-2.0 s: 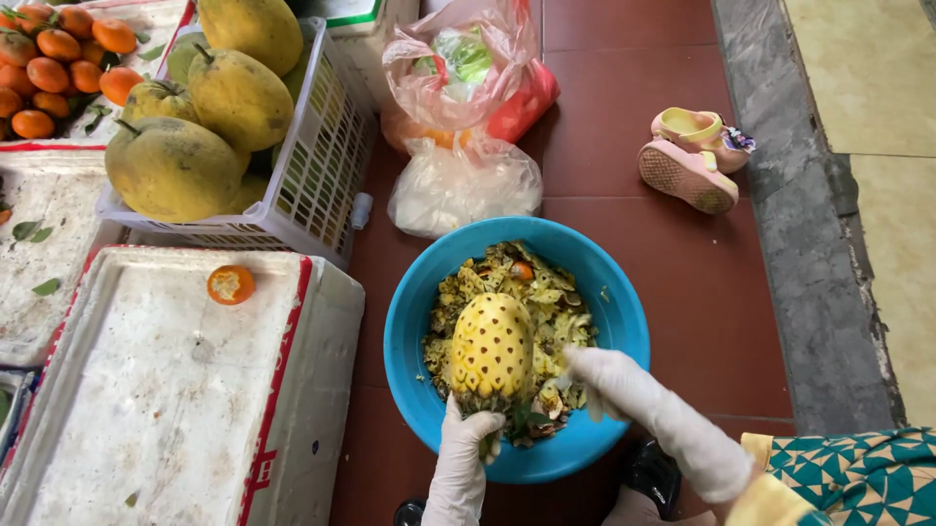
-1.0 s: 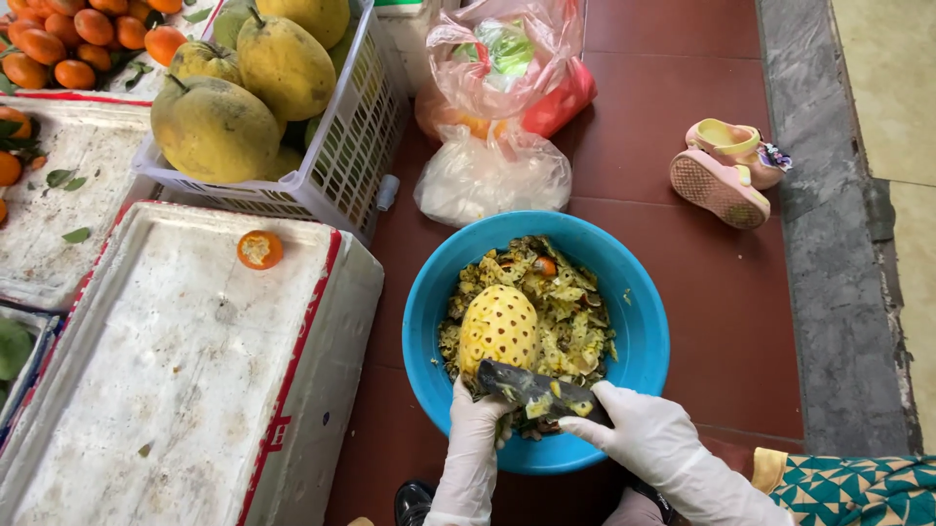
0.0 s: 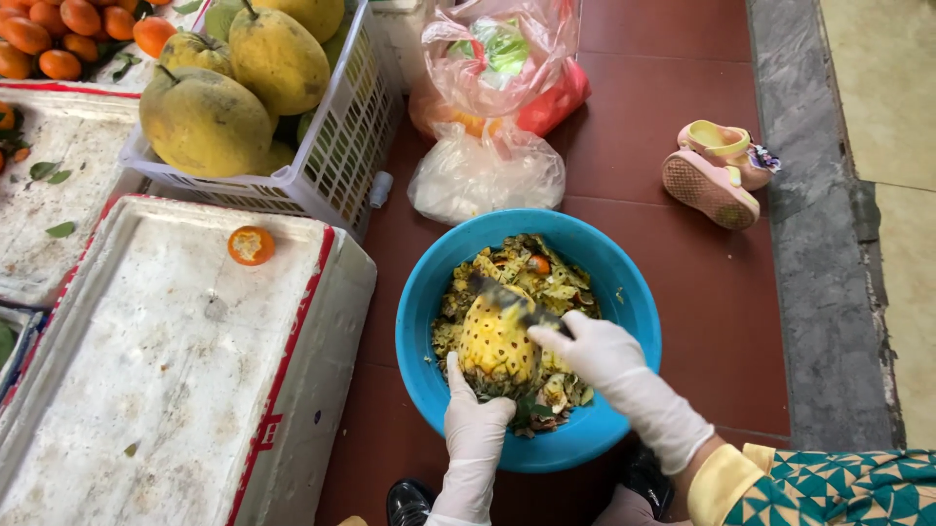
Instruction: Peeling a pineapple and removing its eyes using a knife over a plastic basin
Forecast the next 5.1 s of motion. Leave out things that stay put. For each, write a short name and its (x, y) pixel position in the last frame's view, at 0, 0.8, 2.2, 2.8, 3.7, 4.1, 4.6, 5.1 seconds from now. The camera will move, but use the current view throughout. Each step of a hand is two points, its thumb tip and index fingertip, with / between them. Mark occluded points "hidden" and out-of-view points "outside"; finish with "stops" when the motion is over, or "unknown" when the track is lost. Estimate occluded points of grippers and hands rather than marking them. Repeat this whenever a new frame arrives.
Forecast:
peeled yellow pineapple: (497, 340) (509, 338) (537, 342) (476, 322) (493, 329) (498, 333) (513, 340) (507, 337)
dark-bladed knife: (532, 313) (587, 331) (557, 269) (558, 382) (541, 338) (588, 323) (565, 297) (577, 330)
left hand: (506, 406)/(445, 352) (511, 409)/(455, 346) (525, 411)/(511, 361) (488, 391)/(488, 367) (504, 397)/(498, 398) (506, 400)/(505, 377) (514, 409)/(501, 371) (515, 407)/(496, 360)
right hand: (534, 330)/(569, 347) (568, 299)/(571, 343) (576, 274)/(556, 305) (560, 407)/(574, 379) (538, 356)/(579, 362) (572, 298)/(567, 355) (561, 300)/(577, 333) (576, 349)/(620, 359)

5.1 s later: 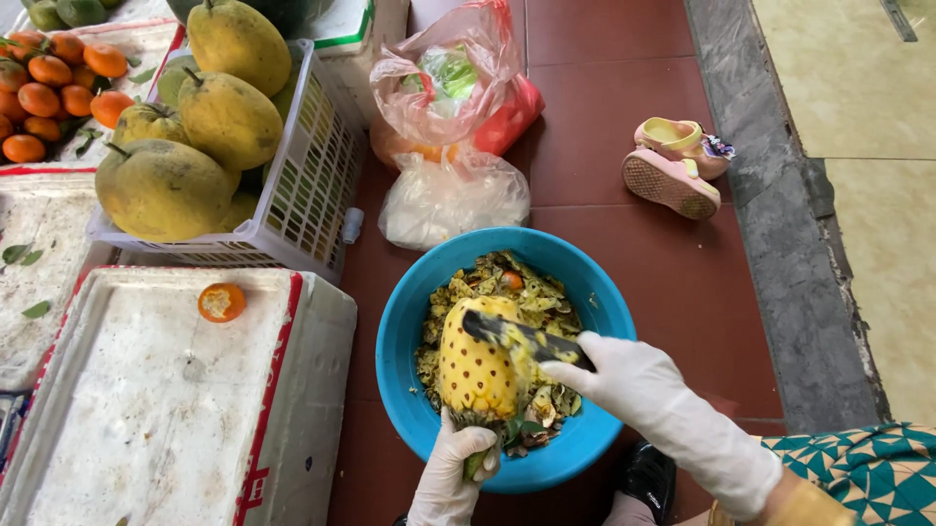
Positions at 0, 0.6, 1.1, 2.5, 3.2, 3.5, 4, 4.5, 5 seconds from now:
peeled yellow pineapple: (480, 361) (511, 370) (498, 366) (480, 358) (477, 362) (478, 355) (481, 366) (492, 374) (485, 370)
dark-bladed knife: (544, 346) (562, 320) (547, 334) (512, 373) (516, 329) (574, 334) (546, 350) (533, 308) (557, 370)
left hand: (492, 431)/(473, 385) (512, 443)/(467, 380) (504, 436)/(461, 378) (500, 418)/(461, 393) (491, 422)/(465, 399) (483, 421)/(477, 391) (481, 435)/(478, 386) (491, 441)/(473, 389) (481, 439)/(493, 404)
right hand: (543, 366)/(590, 368) (538, 305)/(562, 343) (548, 354)/(595, 359) (510, 395)/(559, 389) (516, 345)/(550, 363) (585, 347)/(587, 384) (547, 372)/(580, 371) (524, 302)/(540, 344) (564, 392)/(598, 391)

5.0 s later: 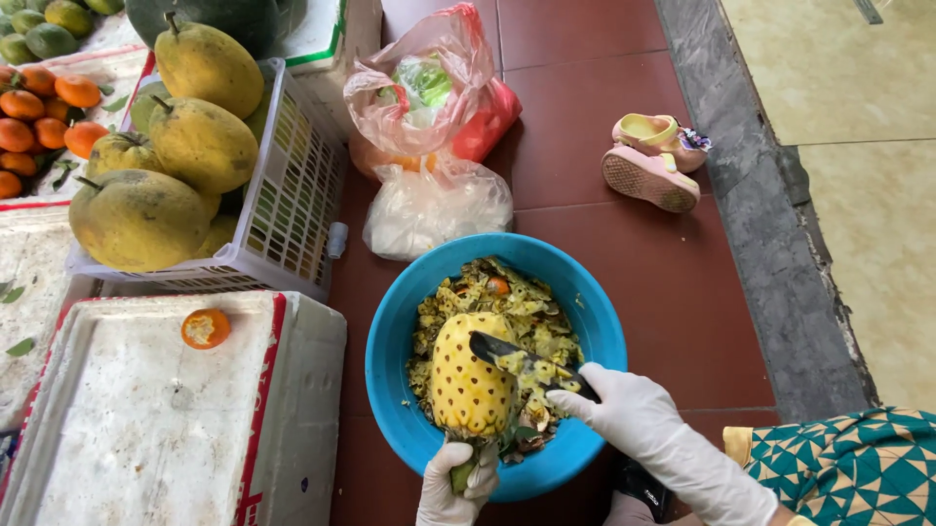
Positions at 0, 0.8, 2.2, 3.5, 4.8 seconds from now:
peeled yellow pineapple: (474, 376) (472, 373) (485, 362) (458, 350) (495, 334)
dark-bladed knife: (544, 371) (544, 361) (541, 327) (608, 370) (783, 348)
left hand: (472, 445)/(484, 409) (467, 444)/(487, 448) (477, 436)/(511, 421) (458, 427)/(482, 432) (494, 415)/(530, 394)
right hand: (551, 393)/(586, 390) (548, 380)/(586, 389) (559, 355)/(580, 363) (610, 362)/(634, 399) (850, 351)/(739, 335)

